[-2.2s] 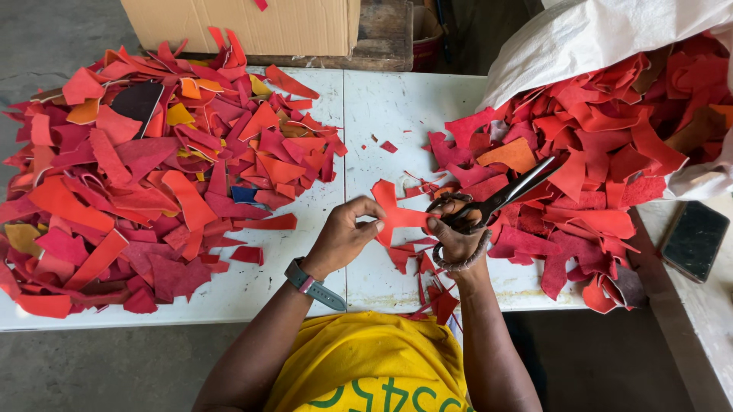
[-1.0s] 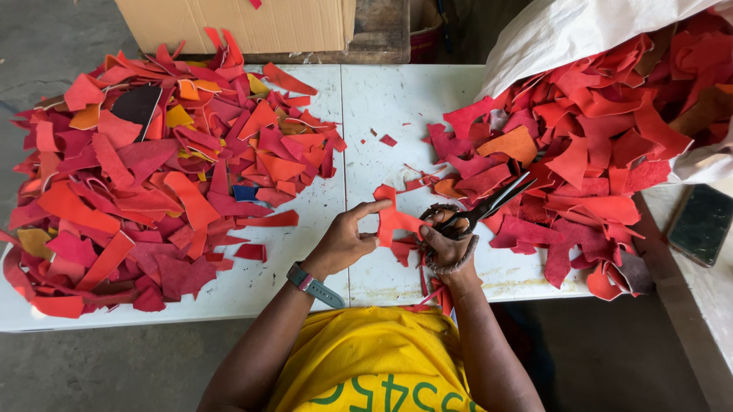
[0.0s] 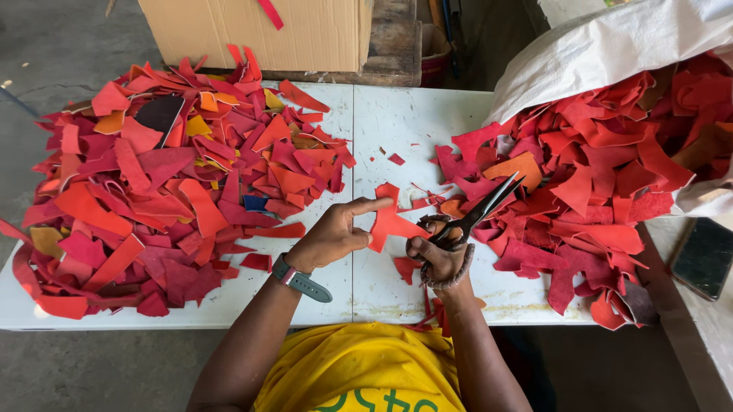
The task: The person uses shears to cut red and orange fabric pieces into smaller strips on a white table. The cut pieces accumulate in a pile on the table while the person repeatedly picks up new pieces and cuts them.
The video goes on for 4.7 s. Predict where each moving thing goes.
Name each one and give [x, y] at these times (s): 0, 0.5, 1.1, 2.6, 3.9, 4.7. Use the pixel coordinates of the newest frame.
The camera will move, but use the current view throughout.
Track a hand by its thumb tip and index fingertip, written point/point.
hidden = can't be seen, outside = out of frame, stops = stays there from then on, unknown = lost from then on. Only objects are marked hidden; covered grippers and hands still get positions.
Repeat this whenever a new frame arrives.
black metal shears: [470, 220] [469, 222] [447, 223] [438, 230] [431, 234] [447, 223]
red-orange T-shaped fabric piece: [391, 220] [390, 220] [392, 204] [403, 180] [423, 201] [396, 232]
left hand: [364, 240]/[391, 201] [366, 242]/[388, 202] [379, 215]/[387, 197] [399, 209]/[398, 172] [424, 230]/[430, 180] [389, 228]/[380, 183]
right hand: [417, 241]/[430, 231] [425, 233]/[431, 230] [413, 242]/[412, 242] [415, 252]/[409, 264] [411, 244]/[405, 253] [409, 251]/[413, 244]

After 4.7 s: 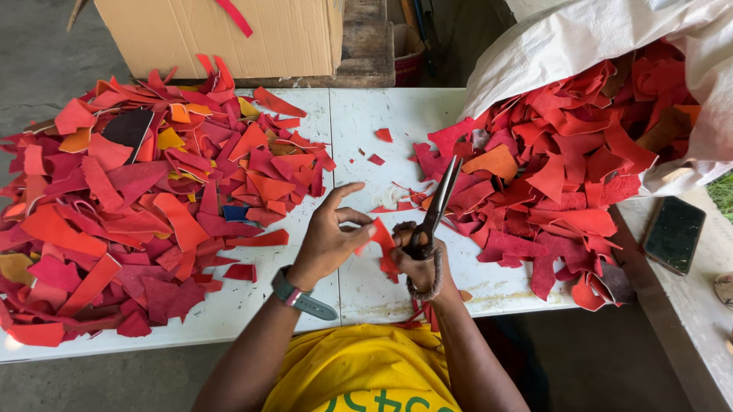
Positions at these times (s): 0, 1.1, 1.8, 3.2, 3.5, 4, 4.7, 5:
black metal shears: [429, 224] [399, 245] [391, 242] [407, 243] [411, 241] [439, 234] [519, 228] [524, 227]
red-orange T-shaped fabric piece: [379, 236] [356, 174] [369, 184] [400, 220] [404, 228] [342, 194] hidden hidden
small red fabric offcut: hidden hidden hidden hidden hidden [394, 268] [451, 314] [454, 295]
left hand: [372, 232]/[361, 189] [354, 192]/[358, 153] [367, 200]/[371, 152] [402, 217]/[405, 190] [404, 224]/[409, 207] [348, 188]/[346, 168] [438, 334]/[437, 265] [435, 228]/[441, 204]
right hand: [394, 254]/[398, 246] [387, 277]/[381, 274] [377, 265]/[376, 265] [391, 261]/[390, 257] [394, 259]/[394, 255] [424, 254]/[417, 262] [500, 242]/[496, 254] [499, 242]/[495, 252]

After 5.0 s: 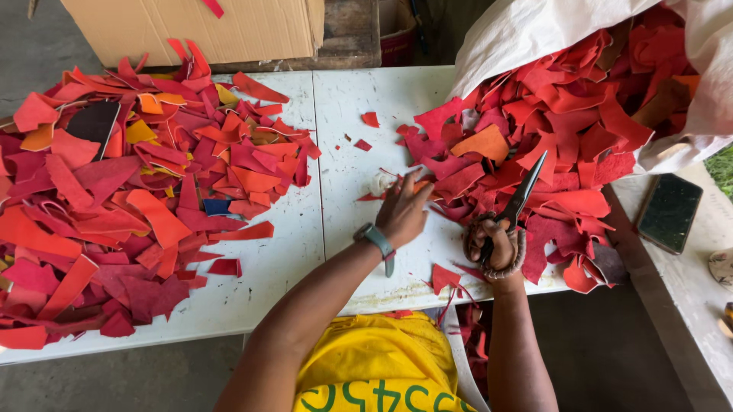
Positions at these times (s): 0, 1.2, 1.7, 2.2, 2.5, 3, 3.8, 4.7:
black metal shears: [514, 207] [425, 201] [425, 203] [408, 224] [379, 232] [379, 231] [395, 228] [526, 208]
orange fabric piece: [421, 187] [380, 223] [369, 211] [358, 182] [358, 167] [361, 174] [382, 209] [230, 163]
left hand: [423, 213]/[428, 187] [371, 213]/[360, 185] [355, 203]/[342, 179] [351, 197]/[349, 166] [353, 180]/[348, 145] [356, 187]/[354, 153] [379, 223]/[380, 183] [363, 365]/[400, 331]
right hand: [490, 224]/[485, 235] [389, 232]/[391, 221] [384, 234]/[385, 226] [389, 241]/[389, 251] [367, 262]/[366, 252] [366, 255]/[370, 264] [377, 242]/[377, 255] [504, 216]/[491, 233]

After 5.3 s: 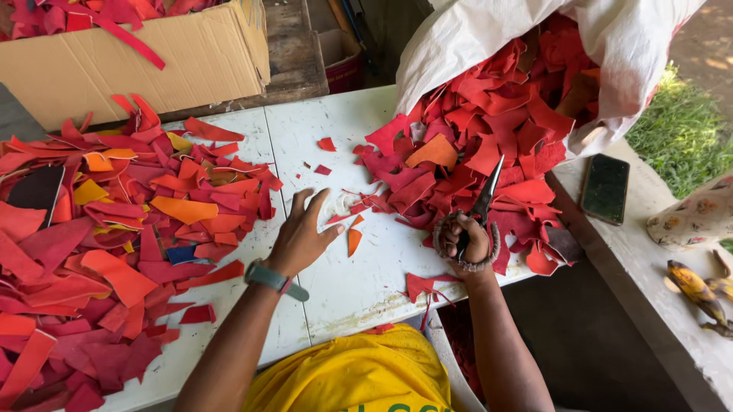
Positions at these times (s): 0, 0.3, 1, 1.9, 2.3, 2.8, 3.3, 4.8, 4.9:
black metal shears: [481, 207] [494, 210] [449, 207] [342, 255] [341, 255] [341, 252] [345, 251] [361, 247] [362, 247]
long bright red fabric piece: hidden hidden [351, 190] [314, 187] [312, 190] [315, 196] [324, 202] [346, 238] [346, 240]
small orange fabric offcut: [354, 240] [410, 278] [380, 295] stops
left hand: [332, 216]/[325, 193] [421, 241]/[410, 227] [340, 200]/[338, 199] [313, 216]/[303, 184] [317, 221]/[308, 190] [315, 221]/[315, 198] [321, 225]/[315, 193] [340, 247]/[339, 213] [341, 247]/[340, 214]
right hand: [464, 218]/[461, 233] [479, 214]/[473, 228] [422, 222]/[422, 238] [334, 281]/[330, 264] [332, 277]/[333, 279] [330, 277]/[330, 284] [334, 274]/[329, 275] [344, 272]/[350, 274] [346, 273]/[350, 275]

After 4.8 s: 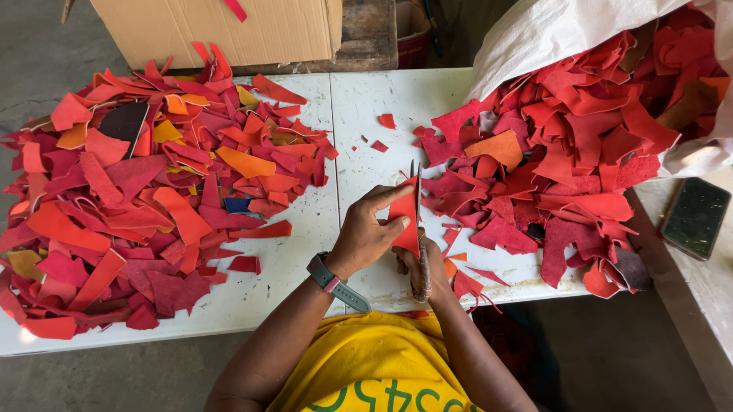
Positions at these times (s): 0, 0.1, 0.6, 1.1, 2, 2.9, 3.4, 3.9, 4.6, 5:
black metal shears: [418, 225] [419, 226] [493, 210] [554, 217] [567, 213] [551, 219] [530, 221] [483, 225] [453, 236] [454, 237]
long bright red fabric piece: [404, 214] [404, 216] [284, 137] [271, 153] stops
crimson pointed fabric piece: hidden hidden hidden hidden hidden [375, 223] [367, 192] [372, 198] [355, 198] [368, 196]
left hand: [405, 220]/[410, 186] [406, 220]/[411, 187] [308, 152]/[264, 112] [397, 265]/[382, 219] [446, 193]/[446, 168] [365, 225]/[360, 213] [362, 205]/[350, 187] [369, 224]/[357, 185] [342, 195]/[339, 190] [359, 186]/[354, 171]
right hand: [398, 248]/[403, 251] [399, 249]/[402, 252] [468, 230]/[465, 241] [535, 227]/[526, 239] [541, 223]/[531, 234] [527, 226]/[520, 238] [497, 226]/[495, 238] [454, 237]/[455, 249] [432, 242]/[434, 259] [433, 242]/[434, 258]

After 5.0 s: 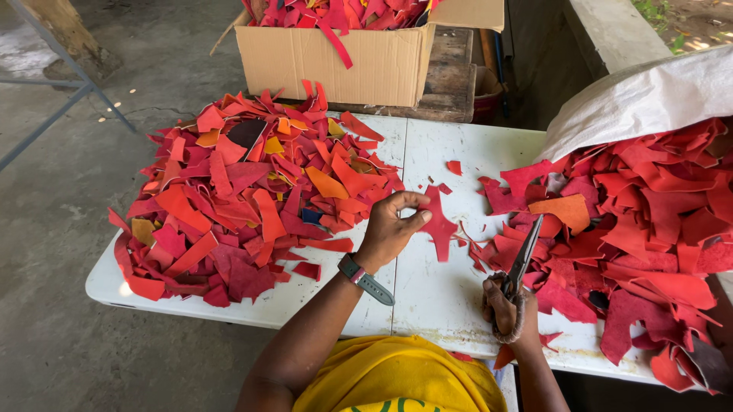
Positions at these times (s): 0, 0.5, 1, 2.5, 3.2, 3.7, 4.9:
black metal shears: [512, 280] [510, 279] [475, 274] [470, 264] [481, 269] [472, 264] [610, 280]
crimson pointed fabric piece: [438, 223] [449, 205] [453, 203] [463, 238] [466, 249] [473, 240] hidden
left hand: [431, 212]/[429, 198] [437, 219]/[450, 181] [448, 222]/[454, 182] [466, 252]/[471, 219] [467, 246]/[462, 212] [471, 237]/[459, 233] [524, 269]/[521, 252]
right hand: [489, 281]/[488, 297] [487, 284]/[484, 292] [457, 293]/[449, 287] [450, 278]/[451, 285] [464, 276]/[457, 288] [450, 283]/[439, 285] [589, 284]/[576, 295]

